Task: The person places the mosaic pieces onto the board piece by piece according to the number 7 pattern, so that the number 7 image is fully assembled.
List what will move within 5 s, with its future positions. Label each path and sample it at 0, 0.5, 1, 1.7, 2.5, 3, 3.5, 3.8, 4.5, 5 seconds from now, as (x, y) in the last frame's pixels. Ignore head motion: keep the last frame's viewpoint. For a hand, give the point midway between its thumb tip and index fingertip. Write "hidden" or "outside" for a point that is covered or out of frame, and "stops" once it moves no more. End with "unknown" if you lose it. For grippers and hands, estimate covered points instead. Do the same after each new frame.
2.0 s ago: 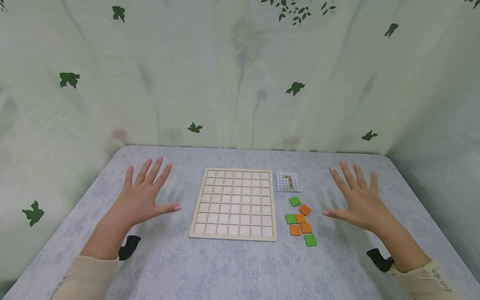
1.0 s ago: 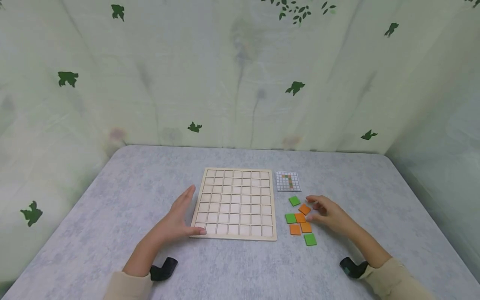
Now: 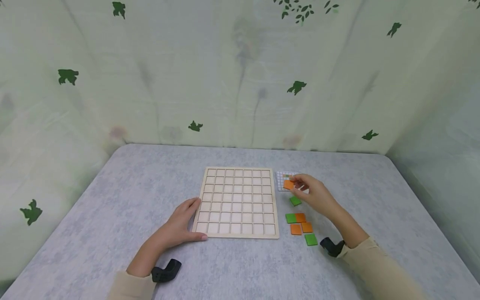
orange square mosaic tile: (289, 184) (242, 168) (232, 178) stops
green square mosaic tile: (295, 201) (295, 201) (295, 201) (295, 201) (295, 201) (296, 202) (286, 183) (267, 172) (241, 178) (239, 180)
right hand: (282, 186) (236, 168) (225, 177) (228, 171) (284, 193) (288, 203) (277, 183) (259, 172) (234, 177) (231, 180)

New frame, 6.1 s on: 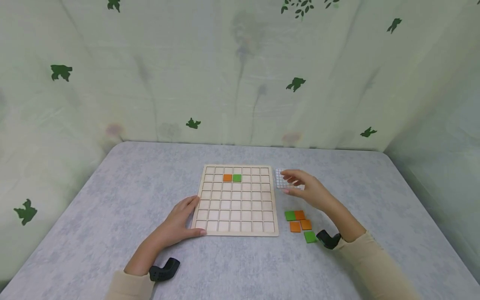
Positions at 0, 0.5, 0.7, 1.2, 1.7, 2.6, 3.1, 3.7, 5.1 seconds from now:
orange square mosaic tile: (299, 215) (299, 215) (299, 214) (299, 213) (288, 190) (249, 173) (246, 178) stops
right hand: (274, 182) (285, 209) (288, 212) (290, 214) (276, 190) (238, 173) (236, 178) (252, 166) (280, 213)

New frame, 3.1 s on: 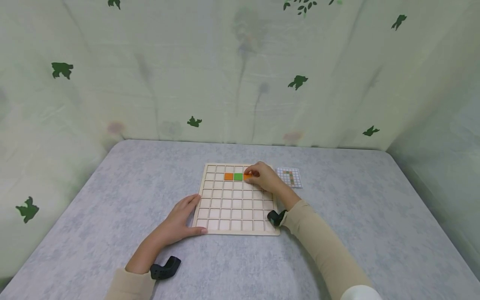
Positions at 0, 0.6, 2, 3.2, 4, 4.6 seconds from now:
green square mosaic tile: (290, 215) (290, 215) (289, 212) (249, 175) (247, 185) (247, 185)
right hand: (237, 177) (254, 165) (281, 212) (242, 175) (241, 182) (275, 187)

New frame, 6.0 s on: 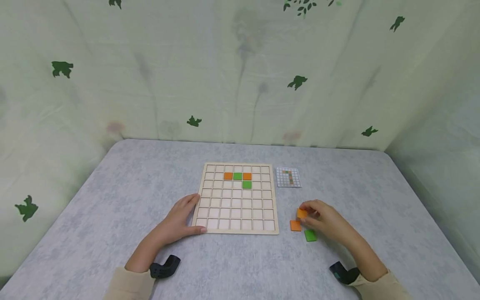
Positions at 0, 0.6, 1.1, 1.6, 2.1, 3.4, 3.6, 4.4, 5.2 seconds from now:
orange square mosaic tile: (302, 214) (261, 190) (248, 193) stops
green square mosaic tile: (311, 236) (311, 236) (311, 236) (311, 236) (311, 236) (309, 235) (303, 227) (253, 202) (246, 202)
right hand: (292, 214) (253, 191) (241, 192) (240, 191) (263, 192) (299, 236) (293, 228) (245, 203) (242, 200)

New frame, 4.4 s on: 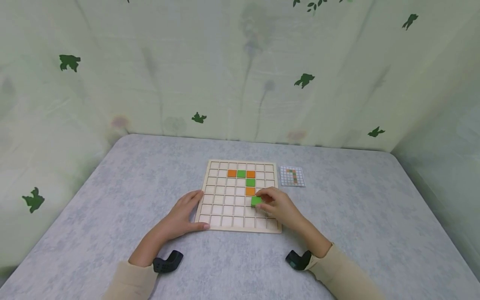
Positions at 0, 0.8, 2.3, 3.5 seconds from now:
right hand: (249, 201) (245, 198) (289, 223) unknown

